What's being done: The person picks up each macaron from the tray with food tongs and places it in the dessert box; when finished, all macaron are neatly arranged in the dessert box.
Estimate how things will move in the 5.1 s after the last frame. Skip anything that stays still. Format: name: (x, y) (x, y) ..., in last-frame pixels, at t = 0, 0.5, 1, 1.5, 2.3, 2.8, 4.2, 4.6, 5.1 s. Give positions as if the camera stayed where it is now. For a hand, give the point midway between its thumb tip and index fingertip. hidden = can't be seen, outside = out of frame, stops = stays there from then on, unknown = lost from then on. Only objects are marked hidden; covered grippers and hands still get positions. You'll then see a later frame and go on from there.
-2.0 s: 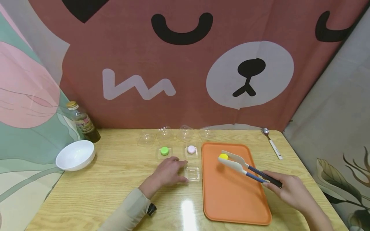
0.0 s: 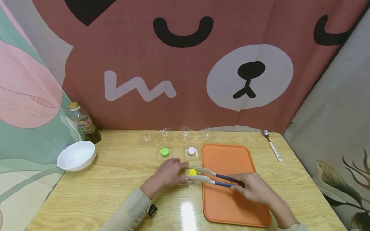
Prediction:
blue-handled food tongs: (216, 179) (216, 179) (217, 179) (236, 167) (271, 159) (274, 162) (278, 174) stops
right hand: (229, 183) (229, 182) (231, 183) (251, 174) (284, 168) (287, 171) (260, 149) (231, 135) (222, 134)

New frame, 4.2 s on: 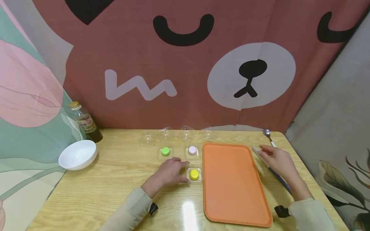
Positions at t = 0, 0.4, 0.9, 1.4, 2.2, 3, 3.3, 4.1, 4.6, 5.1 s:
clear plastic dome lid: (208, 134) (208, 134) (208, 134) (208, 134) (208, 134) (214, 132) (215, 132) (213, 135) (211, 137) (204, 139)
left hand: (191, 173) (191, 173) (191, 173) (191, 173) (191, 173) (191, 173) (191, 173) (191, 173) (193, 155) (193, 138)
right hand: (261, 148) (232, 135) (223, 133) (221, 135) (218, 133) (226, 128) (227, 128) (225, 132) (223, 133) (215, 135)

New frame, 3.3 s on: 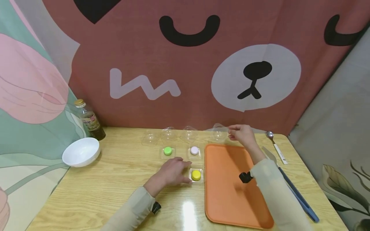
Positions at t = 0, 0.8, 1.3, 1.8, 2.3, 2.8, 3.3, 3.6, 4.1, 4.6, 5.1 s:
clear plastic dome lid: (219, 133) (216, 136) (214, 138) (207, 139) (203, 145) (201, 147) (199, 149) (199, 152) (198, 160) (197, 169) (196, 173)
left hand: (193, 173) (193, 173) (196, 156) (196, 139) (198, 141) (197, 140) (199, 146) (199, 149) (199, 158) (196, 167) (194, 172)
right hand: (230, 129) (228, 133) (226, 134) (218, 136) (212, 141) (210, 145) (209, 149) (208, 153) (205, 162) (202, 168) (200, 172)

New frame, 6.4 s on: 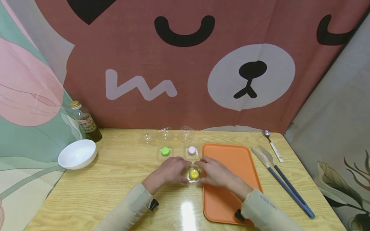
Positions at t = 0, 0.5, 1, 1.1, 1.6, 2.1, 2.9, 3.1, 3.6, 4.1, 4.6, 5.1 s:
left hand: (192, 173) (187, 171) (163, 167) (161, 168) (159, 171) (159, 172) (160, 172) (160, 173) (160, 172) (161, 172) (161, 173) (158, 162)
right hand: (197, 174) (197, 173) (197, 174) (197, 174) (194, 166) (195, 134) (197, 134) (196, 134) (194, 133) (194, 133) (199, 128) (201, 130)

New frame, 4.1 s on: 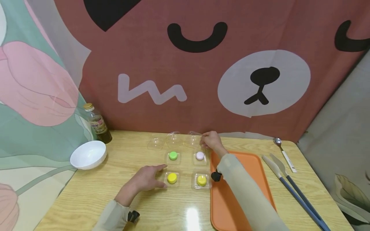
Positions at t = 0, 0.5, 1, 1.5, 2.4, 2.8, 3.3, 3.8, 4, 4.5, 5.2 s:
clear plastic dome lid: (194, 139) (199, 137) (202, 138) (196, 141) (194, 145) (195, 145) (198, 148) (199, 151) (192, 152) (182, 164) (173, 175)
left hand: (169, 176) (169, 177) (166, 166) (183, 146) (186, 144) (188, 141) (202, 148) (196, 148) (191, 149) (181, 162) (172, 175)
right hand: (203, 137) (208, 133) (210, 135) (205, 140) (203, 144) (204, 144) (206, 141) (206, 146) (203, 151) (186, 164) (177, 175)

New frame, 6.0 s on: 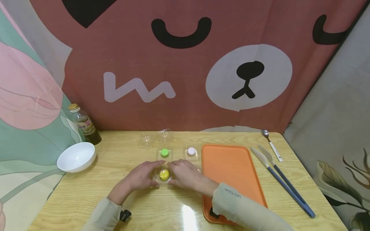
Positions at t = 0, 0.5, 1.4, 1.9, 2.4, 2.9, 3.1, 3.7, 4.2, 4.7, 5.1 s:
clear plastic dome lid: (165, 136) (165, 136) (165, 136) (165, 136) (165, 136) (165, 136) (165, 136) (165, 136) (167, 136) (171, 133) (186, 133)
left hand: (163, 174) (163, 174) (163, 174) (162, 172) (160, 142) (160, 134) (161, 135) (164, 136) (166, 135) (171, 133) (185, 135)
right hand: (169, 174) (169, 175) (172, 169) (195, 147) (196, 151) stops

